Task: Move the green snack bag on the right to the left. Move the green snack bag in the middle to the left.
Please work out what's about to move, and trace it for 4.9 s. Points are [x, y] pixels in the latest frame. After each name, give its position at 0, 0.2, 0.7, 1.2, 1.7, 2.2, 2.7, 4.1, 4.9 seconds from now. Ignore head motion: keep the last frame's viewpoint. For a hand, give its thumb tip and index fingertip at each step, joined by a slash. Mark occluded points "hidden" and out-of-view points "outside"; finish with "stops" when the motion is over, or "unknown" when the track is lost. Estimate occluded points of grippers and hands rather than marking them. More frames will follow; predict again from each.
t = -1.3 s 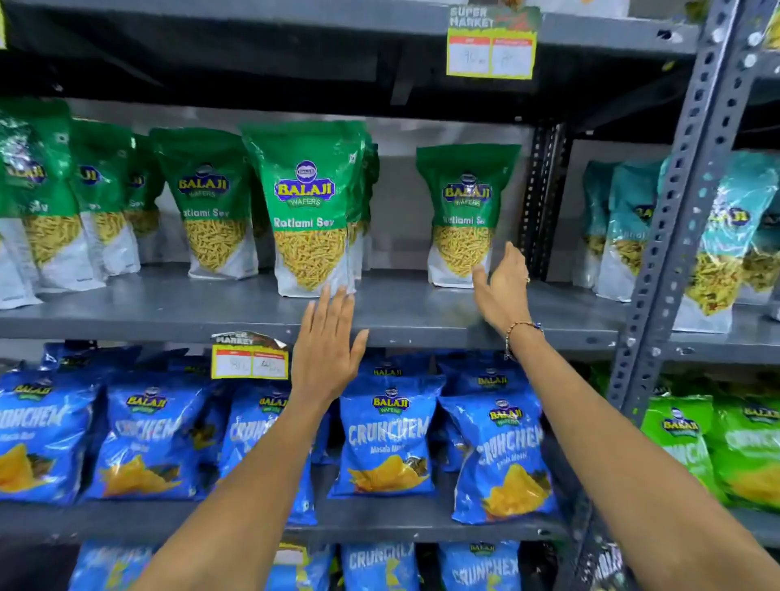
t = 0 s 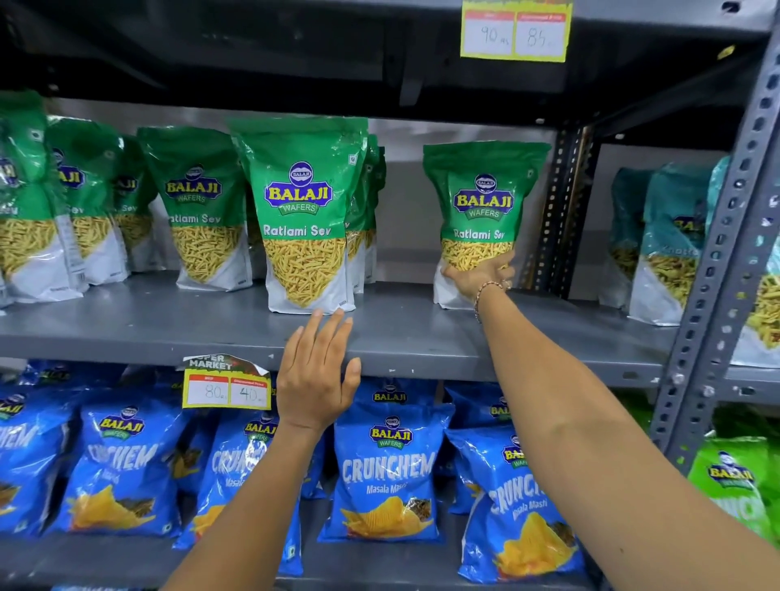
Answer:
green Balaji Ratlami Sev bag: [481, 224] [484, 225] [498, 226] [507, 228] [511, 227] [525, 236] stops
green Balaji Ratlami Sev bag: [303, 216] [303, 216] [303, 216] [303, 216] [303, 216] [303, 216] [303, 216] [288, 216] [282, 215]
left hand: [350, 345]/[339, 313] [351, 344]/[339, 314] [351, 345]/[337, 317] [352, 349]/[337, 321] [355, 354]/[337, 324] [182, 329]/[181, 298] [127, 338]/[137, 317] [125, 344]/[131, 318] outside/[12, 312]
right hand: [441, 266]/[515, 257] [444, 271]/[520, 259] [454, 280]/[539, 267] [464, 285]/[556, 271] [464, 288]/[562, 271] [422, 239]/[469, 214] [245, 242]/[349, 239] [232, 273]/[337, 249] [148, 276]/[173, 249]

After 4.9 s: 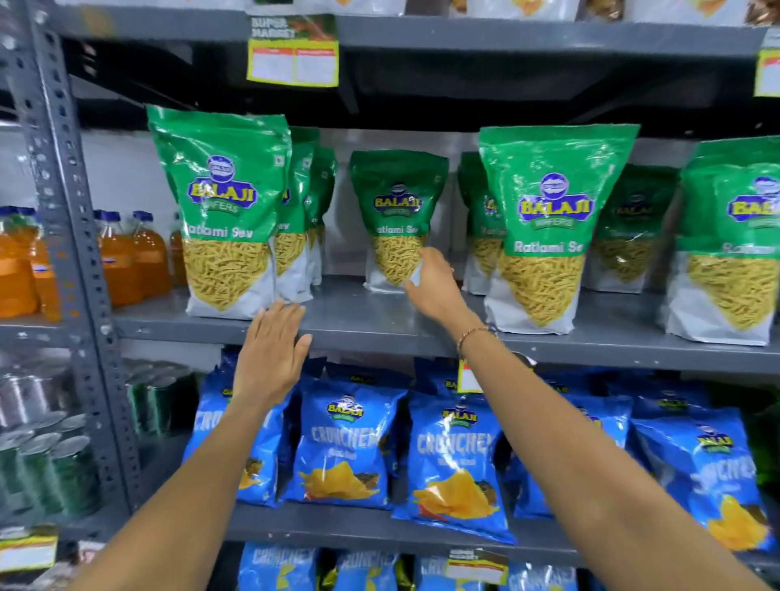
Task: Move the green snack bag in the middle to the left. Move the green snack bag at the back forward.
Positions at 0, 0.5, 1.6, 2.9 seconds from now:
right hand: [405, 281]/[416, 258] [358, 252]/[423, 239] [366, 269]/[428, 243] [370, 319]/[437, 273]

